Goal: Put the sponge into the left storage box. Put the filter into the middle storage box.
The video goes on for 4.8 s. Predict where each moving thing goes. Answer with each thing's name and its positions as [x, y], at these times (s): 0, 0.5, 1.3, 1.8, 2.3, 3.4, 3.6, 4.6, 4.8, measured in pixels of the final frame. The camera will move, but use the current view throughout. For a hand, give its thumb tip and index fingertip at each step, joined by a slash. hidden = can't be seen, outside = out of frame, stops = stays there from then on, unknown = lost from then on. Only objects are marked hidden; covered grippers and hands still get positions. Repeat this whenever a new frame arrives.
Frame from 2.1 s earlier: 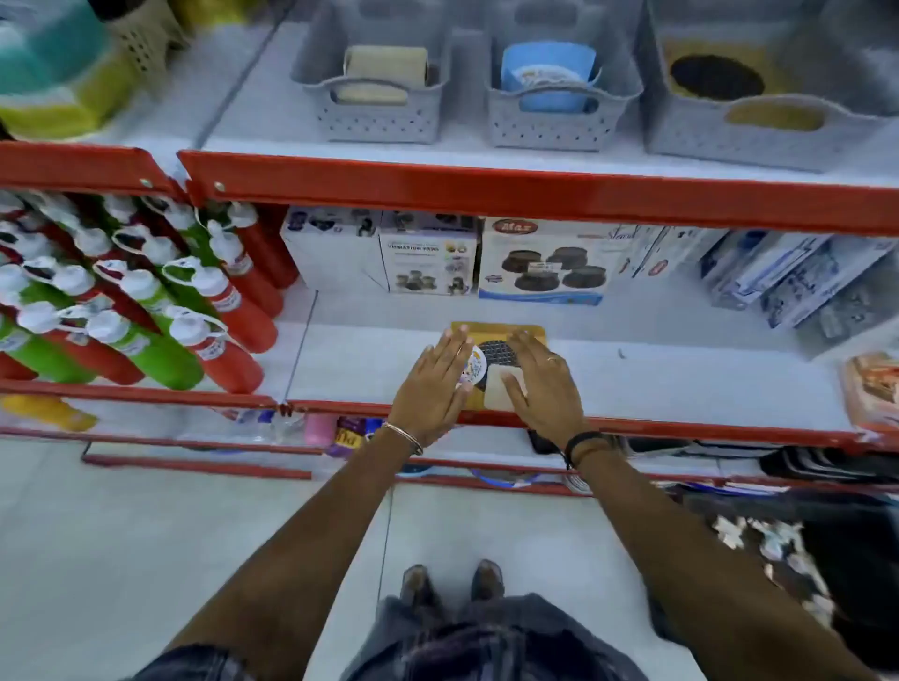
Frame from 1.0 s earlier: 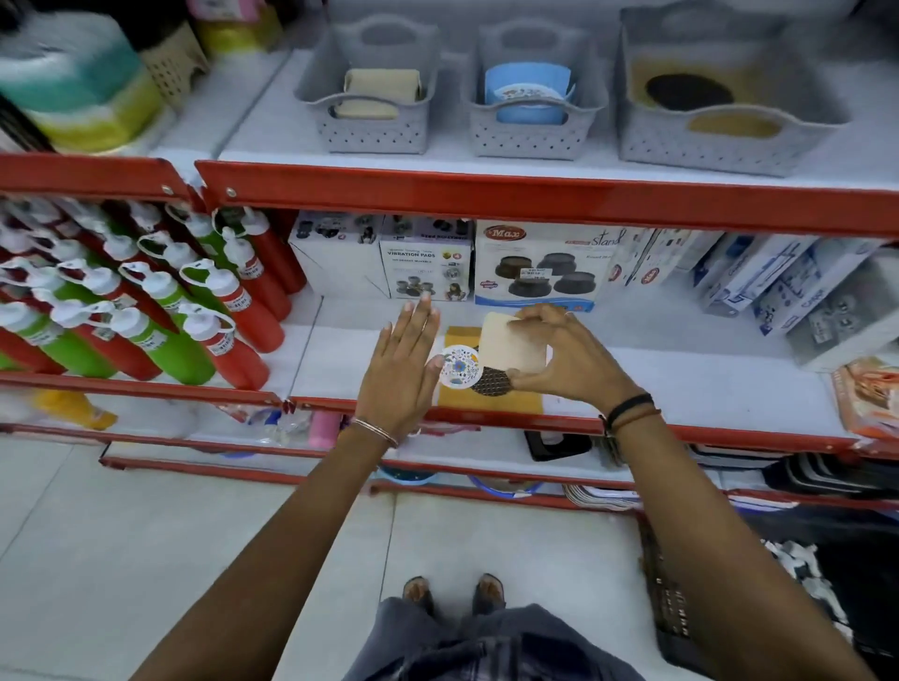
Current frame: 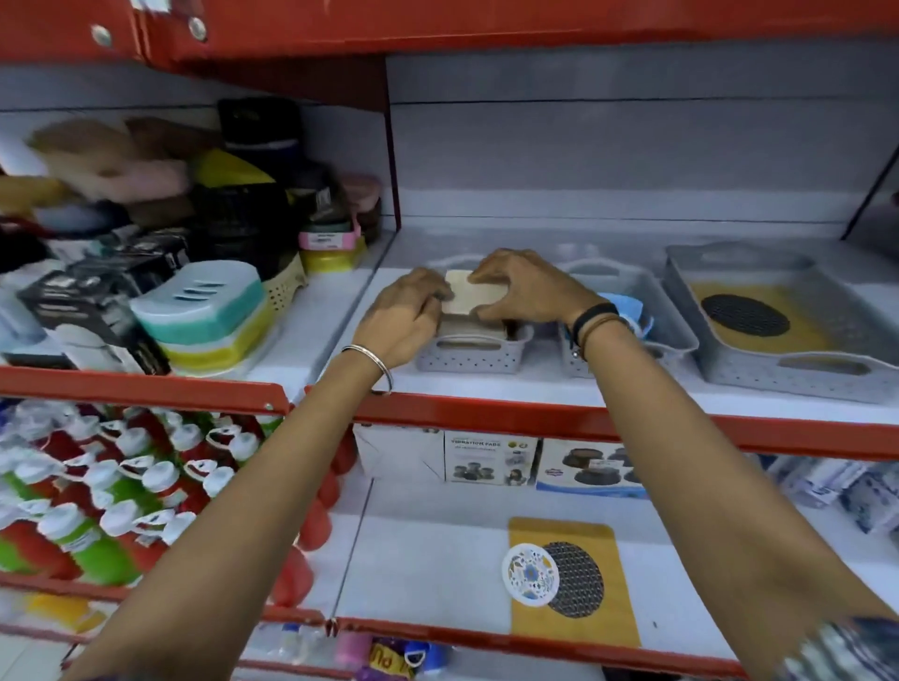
beige square sponge: [469, 293] [469, 316] stops
round white perforated filter: [530, 574] [530, 574] [528, 573] [523, 571] [585, 569] [619, 309] [611, 329] [607, 321] [607, 321]
left hand: [431, 300]/[446, 300] [432, 310]/[446, 317] [512, 597]/[507, 550] [501, 598]/[486, 552] [545, 604]/[531, 538] [603, 307]/[587, 326] [599, 305]/[578, 327] [558, 619]/[528, 590] [543, 618]/[516, 599]
right hand: [472, 316]/[472, 280] [485, 302]/[473, 299] [533, 589]/[535, 559] [509, 592]/[533, 551] [582, 620]/[584, 554] [603, 322]/[614, 316] [609, 308]/[622, 325] [630, 617]/[637, 586] [609, 629]/[626, 613]

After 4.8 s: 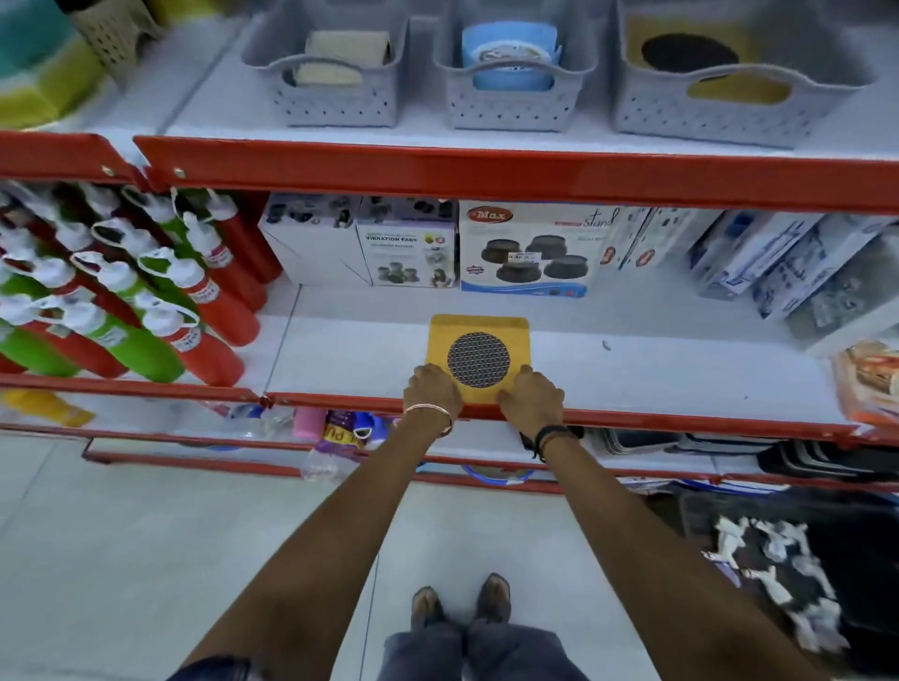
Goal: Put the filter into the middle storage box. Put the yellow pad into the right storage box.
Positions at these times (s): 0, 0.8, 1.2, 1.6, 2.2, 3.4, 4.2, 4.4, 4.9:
yellow pad with black mesh circle: [478, 359] [472, 299] [600, 55] outside [684, 63] [705, 65] stops
left hand: [446, 386]/[426, 374] [408, 370]/[399, 359] [496, 139]/[505, 89] outside [669, 79]/[675, 63] [495, 10]/[480, 22] outside [290, 6]/outside [322, 76]/outside
right hand: [502, 392]/[522, 381] [536, 329]/[550, 307] [719, 92]/[755, 50] outside [706, 86]/[722, 56] [590, 3]/outside outside [390, 23]/[383, 10] [358, 76]/[373, 6]

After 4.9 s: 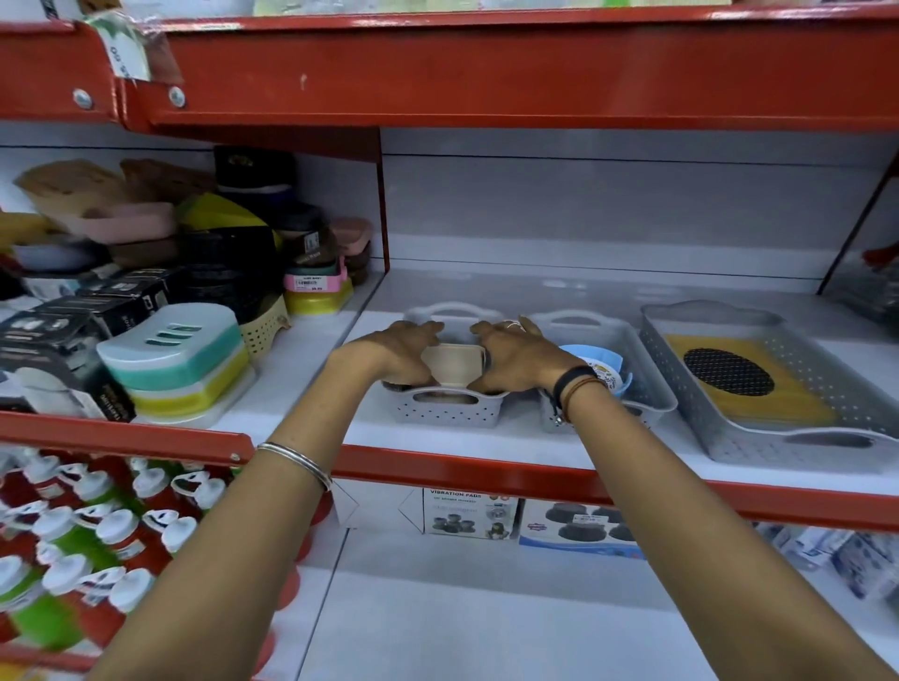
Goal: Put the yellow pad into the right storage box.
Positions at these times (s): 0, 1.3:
left hand: [434, 384]/[440, 322] [551, 420]/[552, 394]
right hand: [464, 386]/[474, 332] [691, 402]/[683, 393]

